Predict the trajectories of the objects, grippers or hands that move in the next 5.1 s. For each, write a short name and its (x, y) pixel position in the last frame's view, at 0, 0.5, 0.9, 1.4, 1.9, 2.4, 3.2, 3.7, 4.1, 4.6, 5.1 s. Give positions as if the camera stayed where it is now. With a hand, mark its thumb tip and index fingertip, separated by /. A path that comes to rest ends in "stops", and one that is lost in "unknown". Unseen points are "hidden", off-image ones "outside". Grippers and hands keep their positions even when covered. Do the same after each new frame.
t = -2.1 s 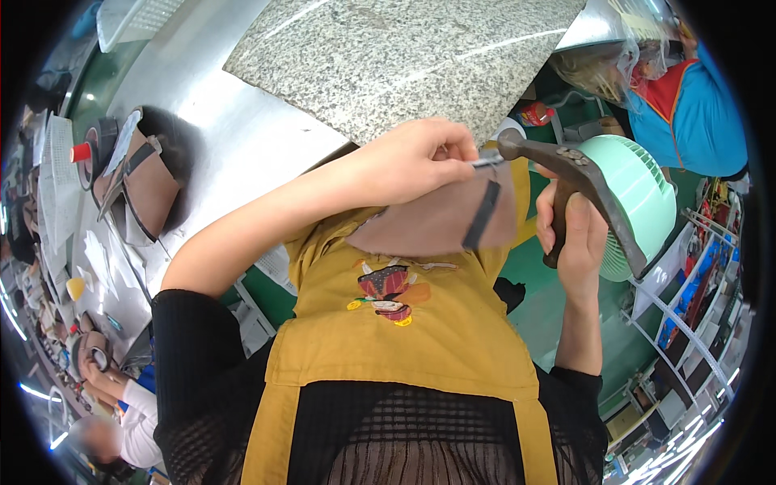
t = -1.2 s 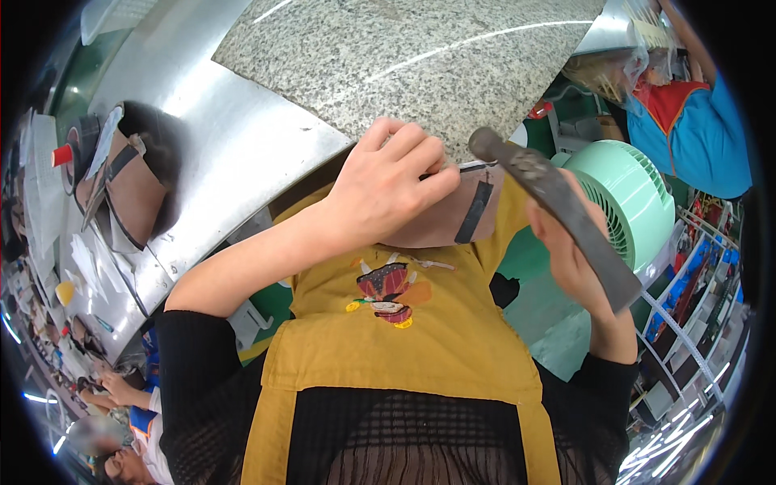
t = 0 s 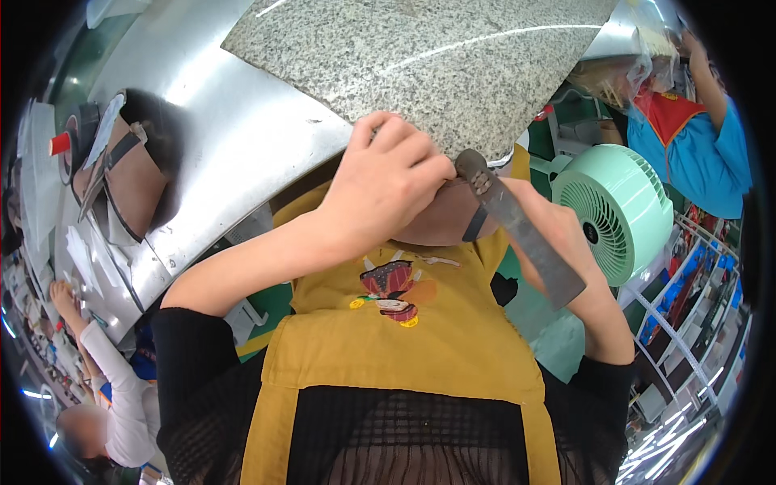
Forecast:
metal hammer with wooden handle: (509, 216) (513, 212) (549, 198) (553, 208) (524, 213) (534, 200) (541, 200) (539, 215) (543, 217) (519, 217) (518, 217)
brown shoe upper with black tape: (446, 215) (444, 213) (445, 215) (457, 211) (449, 212) (452, 213) (453, 212) (452, 214) (454, 215) (430, 212) (427, 227)
left hand: (424, 182)/(443, 168) (420, 188)/(441, 175) (435, 177)/(447, 167) (437, 182)/(458, 170) (433, 185)/(450, 173) (433, 196)/(446, 185) (431, 181)/(446, 173) (432, 198)/(450, 182) (426, 194)/(442, 188) (398, 197)/(413, 182) (407, 213)/(395, 203)
right hand: (502, 223)/(494, 181) (505, 216)/(493, 179) (524, 212)/(515, 178) (533, 215)/(526, 176) (517, 221)/(505, 179) (526, 229)/(506, 185) (531, 210)/(520, 178) (518, 224)/(503, 183) (517, 231)/(505, 188) (513, 225)/(500, 196) (511, 220)/(499, 194)

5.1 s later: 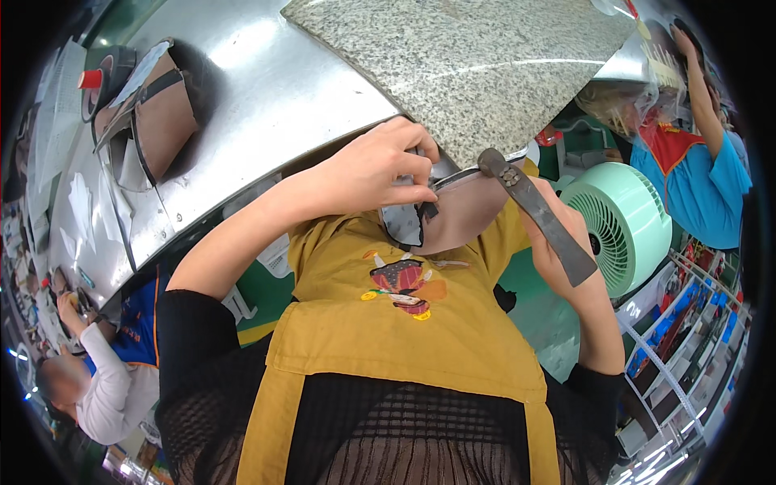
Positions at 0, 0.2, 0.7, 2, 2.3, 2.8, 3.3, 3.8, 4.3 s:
metal hammer with wooden handle: (533, 206) (535, 207) (578, 187) (578, 189) (563, 191) (534, 208) (536, 204) (571, 195) (549, 193)
left hand: (429, 196)/(418, 186) (430, 200)/(425, 189) (467, 169)/(459, 165) (452, 180)/(476, 166) (450, 180)/(468, 170) (451, 179)/(463, 172) (442, 184)/(465, 171) (443, 182)/(464, 171) (450, 173)/(451, 167)
right hand: (527, 209)/(518, 184) (526, 210)/(518, 185) (559, 198)/(551, 197) (538, 215)/(531, 167) (546, 200)/(539, 185) (528, 207)/(520, 175) (529, 215)/(515, 177) (531, 212)/(527, 171) (533, 209)/(523, 178)

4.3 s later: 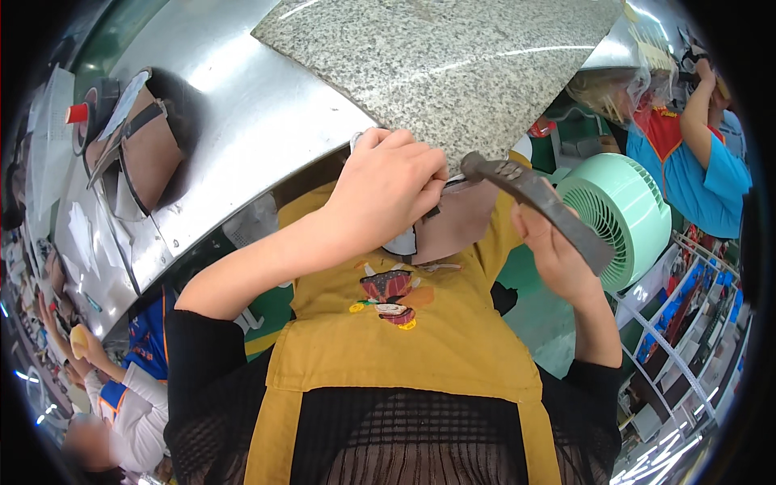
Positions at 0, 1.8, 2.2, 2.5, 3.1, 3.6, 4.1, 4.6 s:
metal hammer with wooden handle: (536, 198) (531, 196) (517, 212) (505, 217) (510, 211) (533, 175) (534, 180) (505, 57)
brown shoe upper with black tape: (436, 218) (437, 207) (438, 207) (439, 205) (440, 199) (440, 190) (433, 182) (337, 189)
left hand: (433, 183)/(434, 177) (422, 190)/(449, 173) (424, 189)/(441, 176) (422, 192)/(440, 178) (424, 189)/(428, 182) (431, 183)/(430, 177) (404, 198)/(432, 181) (287, 243)/(299, 222)
right hand: (520, 214)/(508, 183) (518, 206)/(506, 185) (506, 227)/(489, 180) (504, 223)/(485, 184) (493, 219)/(479, 182) (516, 207)/(503, 169) (510, 190)/(500, 157) (509, 73)/(517, 52)

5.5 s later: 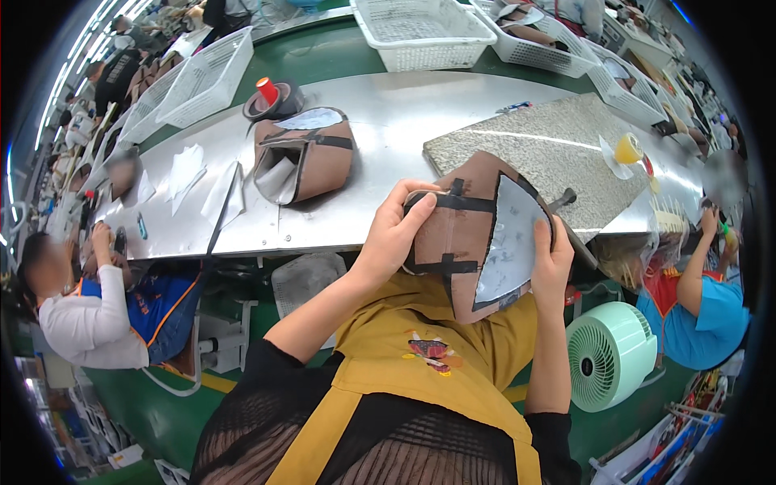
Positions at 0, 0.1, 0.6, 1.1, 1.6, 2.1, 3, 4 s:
metal hammer with wooden handle: (561, 212) (561, 212) (561, 212) (557, 217) (566, 208) (604, 191) (605, 180) (605, 180)
brown shoe upper with black tape: (479, 236) (481, 240) (461, 238) (425, 13) (412, 27) stops
brown shoe upper with black tape: (303, 158) (303, 158) (303, 158) (303, 158) (310, 150) (492, 181) (486, 225) (500, 215)
yellow glue container: (627, 150) (627, 150) (627, 150) (627, 150) (627, 150) (627, 150) (635, 162) (573, 187)
left hand: (434, 200)/(440, 195) (437, 203)/(442, 197) (438, 187)/(443, 175) (391, 19)/outside (316, 192)/(300, 159) (460, 201)/(487, 176) (590, 165)/(598, 166) (521, 213)/(520, 191)
right hand: (540, 222)/(533, 218) (542, 219)/(534, 221) (554, 217)/(533, 218) (565, 246)/(577, 229) (568, 226)/(574, 208) (605, 197)/(613, 186) (633, 155)/(641, 150) (557, 198)/(573, 166)

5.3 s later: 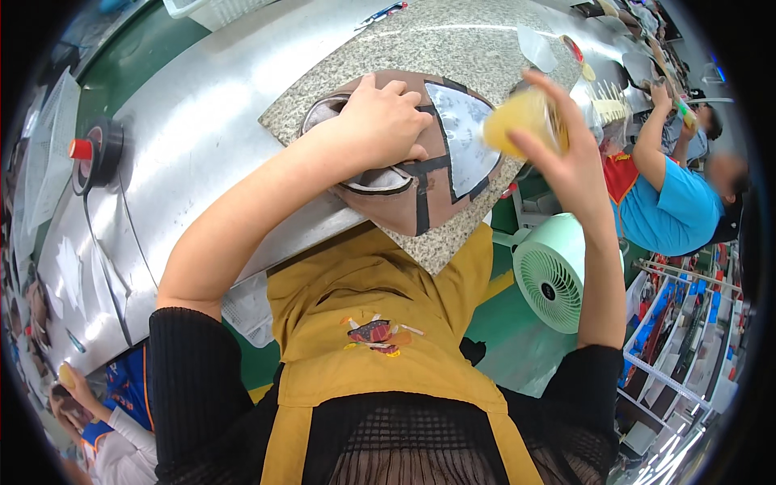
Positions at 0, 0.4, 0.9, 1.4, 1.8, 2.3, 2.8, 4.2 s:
yellow glue container: (524, 124) (462, 69) (508, 108) (513, 126) (485, 131) (493, 89) (487, 85) (515, 160)
right hand: (503, 139)/(516, 80) (444, 83)/(451, 38) (493, 116)/(502, 74) (493, 138)/(504, 86) (471, 149)/(470, 101) (474, 107)/(481, 63) (474, 99)/(481, 52) (496, 169)/(509, 120)

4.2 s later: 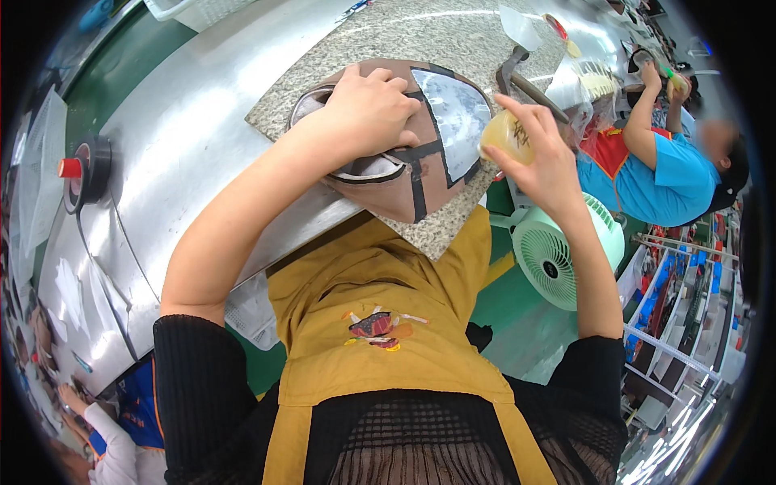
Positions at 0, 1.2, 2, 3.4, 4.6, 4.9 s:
brown shoe upper with black tape: (395, 137) (394, 137) (400, 131) (397, 185) (405, 190) (399, 190)
yellow glue container: (508, 137) (538, 15) (543, 24) stops
left hand: (410, 143)/(402, 110) (404, 148)/(403, 113) (309, 205)/(326, 156) (295, 167)/(339, 155) (300, 184)/(346, 190) (292, 190)/(340, 196)
right hand: (490, 148)/(499, 98) (523, 9)/outside (536, 133)/(537, 105) (469, 155)/(480, 150) (498, 131)/(499, 120) (469, 115)/(469, 115)

